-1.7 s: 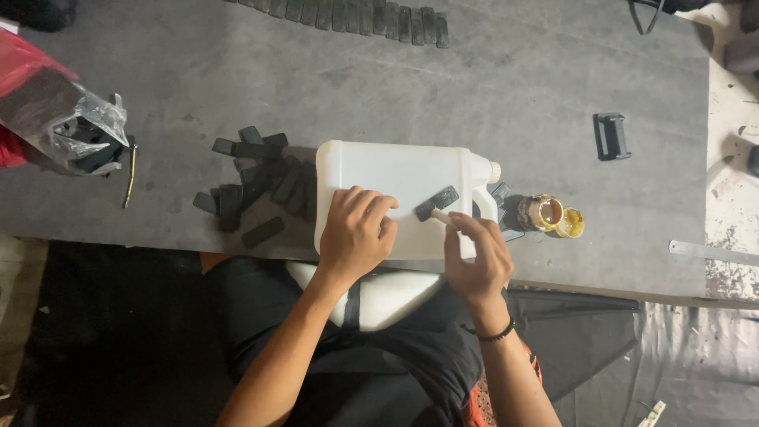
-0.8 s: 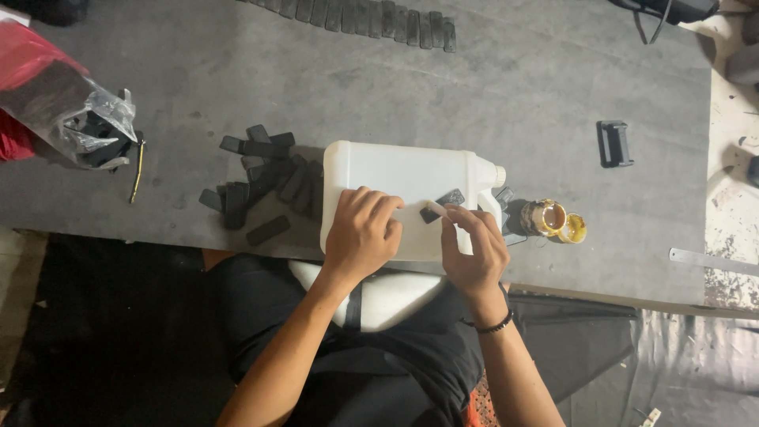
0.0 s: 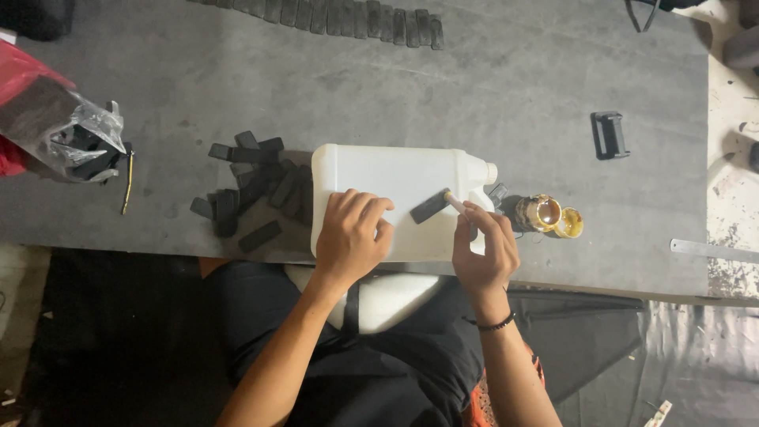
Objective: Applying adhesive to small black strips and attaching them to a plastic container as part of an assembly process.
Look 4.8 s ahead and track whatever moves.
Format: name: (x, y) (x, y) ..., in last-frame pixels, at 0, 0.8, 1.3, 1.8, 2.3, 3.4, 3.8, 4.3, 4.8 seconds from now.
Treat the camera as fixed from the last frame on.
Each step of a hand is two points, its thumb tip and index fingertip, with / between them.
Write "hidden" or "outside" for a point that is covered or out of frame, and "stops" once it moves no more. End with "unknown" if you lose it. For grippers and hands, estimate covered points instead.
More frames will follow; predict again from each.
white glue applicator stick: (457, 203) (442, 209) (453, 200) (460, 201) (463, 201) (488, 220) (479, 207) (483, 202) (463, 188)
small black strip: (432, 205) (432, 205) (432, 205) (432, 205) (436, 204) (447, 176) (441, 169) (443, 130) (454, 57)
left hand: (376, 217)/(392, 209) (377, 217)/(392, 209) (377, 218)/(391, 210) (381, 218)/(393, 211) (418, 220)/(411, 207) (430, 188)/(430, 181) (421, 185)/(418, 175) (428, 150)/(416, 139) (446, 67)/(441, 63)
right hand: (467, 214)/(465, 212) (450, 218)/(447, 216) (464, 208)/(461, 204) (473, 210)/(469, 207) (475, 211)/(474, 210) (501, 227)/(508, 221) (490, 212)/(499, 206) (497, 209)/(503, 202) (475, 197)/(480, 191)

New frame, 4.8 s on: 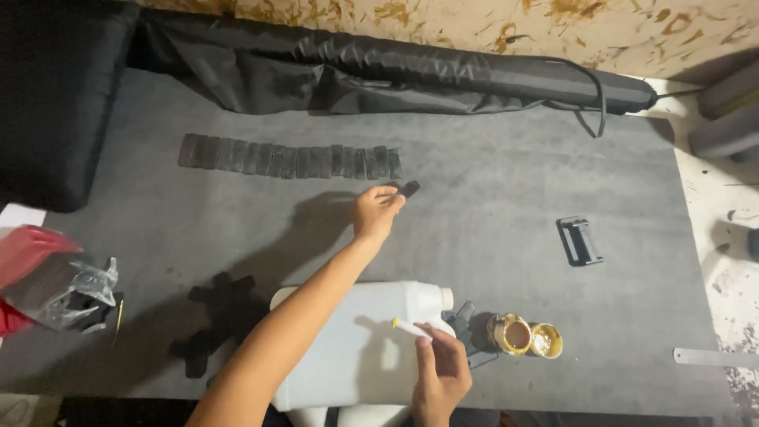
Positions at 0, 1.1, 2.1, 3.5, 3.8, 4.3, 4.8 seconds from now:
white glue applicator stick: (410, 329) (412, 332) (411, 332) hidden hidden (428, 319) (414, 375)
small black strip: (407, 191) (408, 183) (408, 163) stops
left hand: (400, 201)/(397, 196) (403, 211)/(405, 202) (408, 196)/(411, 187) (405, 131)/(420, 133) (406, 126)/(417, 130) (320, 211)/(312, 232) (343, 424)/(346, 420)

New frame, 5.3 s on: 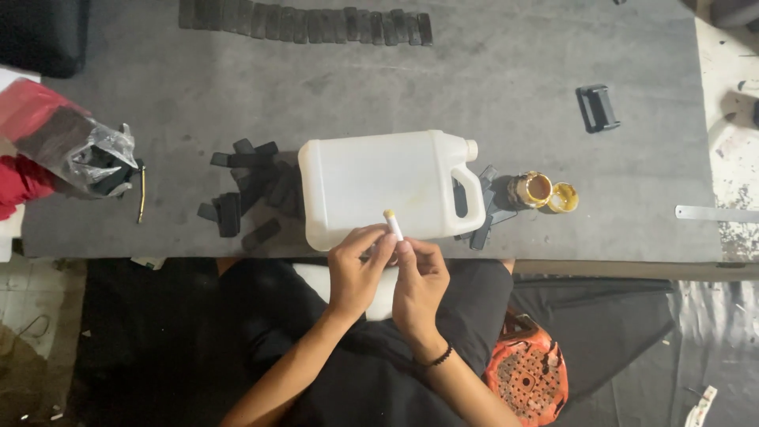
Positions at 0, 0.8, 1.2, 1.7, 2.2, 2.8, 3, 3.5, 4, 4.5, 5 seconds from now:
white glue applicator stick: (394, 227) (330, 182) (344, 189) (335, 187) (343, 220) (355, 206) (357, 205) (418, 242) (465, 258) (520, 248) (565, 206)
small black strip: hidden hidden hidden hidden hidden (224, 229) (222, 217) (364, 204) (395, 209) (406, 208) (412, 206)
left hand: (395, 237)/(396, 235) (329, 189)/(337, 198) (339, 195)/(345, 201) (335, 194)/(339, 194) (340, 230)/(337, 218) (237, 229)/(218, 219) (238, 227)/(219, 215) (353, 211)/(359, 198) (391, 210)/(391, 196) (395, 223)/(396, 214) (395, 215)/(394, 206)
right hand: (403, 242)/(405, 239) (410, 220)/(434, 187) (410, 222)/(422, 191) (346, 270)/(350, 262) (358, 228)/(362, 217) (370, 216)/(364, 202) (373, 216)/(366, 203) (425, 245)/(424, 238) (480, 263)/(473, 256) (537, 255)/(531, 245) (574, 215)/(578, 212)

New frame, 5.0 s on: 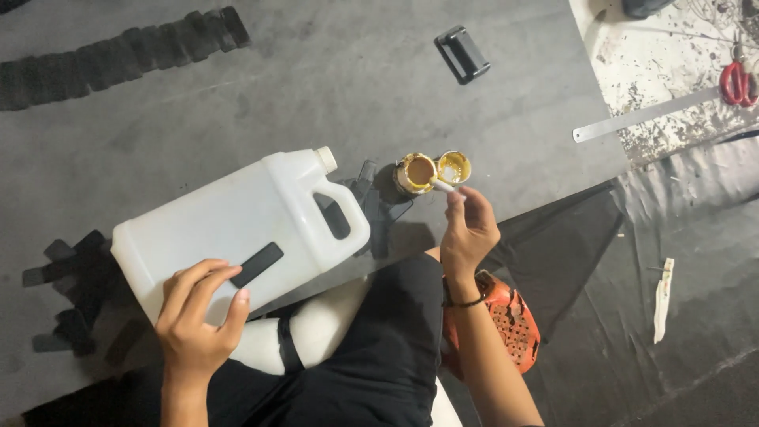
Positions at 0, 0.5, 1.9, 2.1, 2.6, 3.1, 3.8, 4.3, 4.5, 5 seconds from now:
white glue applicator stick: (444, 186) (427, 172) (482, 154) (466, 165) (464, 177) (519, 172) (319, 247) (247, 283) (251, 271) (263, 269)
small black strip: (257, 264) (257, 262) (256, 265) (257, 266) (255, 266) (254, 268) (240, 273) stops
left hand: (238, 285)/(236, 272) (237, 284)/(237, 271) (237, 286)/(237, 274) (237, 287)/(238, 274) (236, 289)/(237, 275) (235, 291)/(233, 274) (181, 288)/(175, 272) (230, 292)/(213, 283) stops
right hand: (456, 194)/(459, 188) (433, 174)/(435, 174) (490, 166)/(489, 153) (473, 174)/(473, 164) (488, 174)/(473, 204) (555, 179)/(519, 175) (337, 248)/(332, 236) (260, 286)/(249, 279) (269, 279)/(254, 274) (275, 271)/(264, 260)

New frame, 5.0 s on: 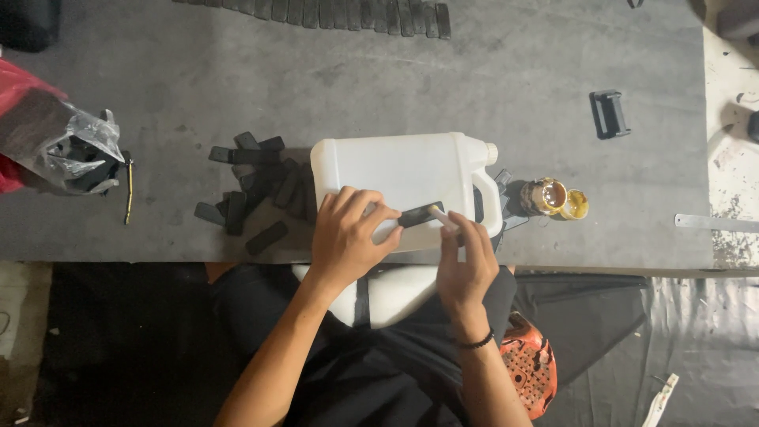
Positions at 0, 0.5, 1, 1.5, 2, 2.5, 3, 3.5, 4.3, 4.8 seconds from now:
white glue applicator stick: (442, 218) (434, 215) (420, 217) (448, 215) (449, 212) (450, 215) (432, 224) (434, 221) (419, 225) (418, 218)
right hand: (448, 224)/(450, 211) (438, 220)/(437, 209) (426, 224)/(423, 213) (451, 220)/(450, 208) (452, 215)/(449, 204) (454, 218)/(450, 207) (435, 235)/(431, 226) (435, 231)/(431, 222) (424, 234)/(420, 224) (423, 227)/(418, 216)

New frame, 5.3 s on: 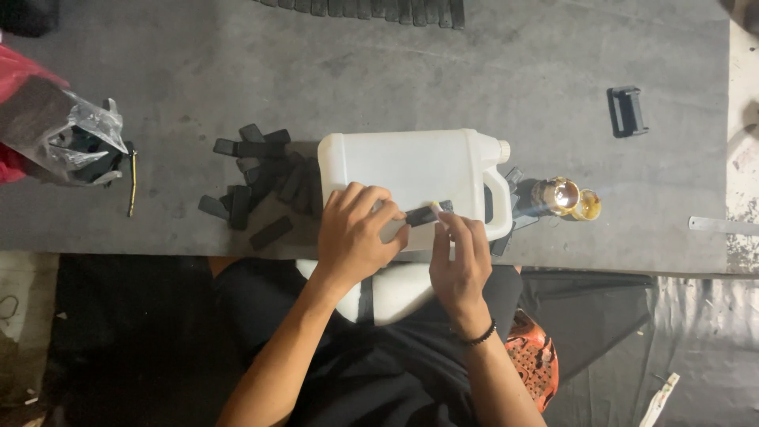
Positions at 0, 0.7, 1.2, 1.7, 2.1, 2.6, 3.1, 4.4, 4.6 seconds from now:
white glue applicator stick: (439, 212) (457, 222) (440, 226) (423, 232) (467, 219) (465, 222) (462, 221) (481, 259) (476, 253)
right hand: (439, 224)/(434, 212) (462, 231)/(461, 220) (443, 238)/(439, 229) (428, 241)/(425, 232) (472, 228)/(471, 219) (468, 234)/(464, 224) (464, 235)/(461, 225) (497, 271)/(491, 256) (492, 260)/(483, 245)

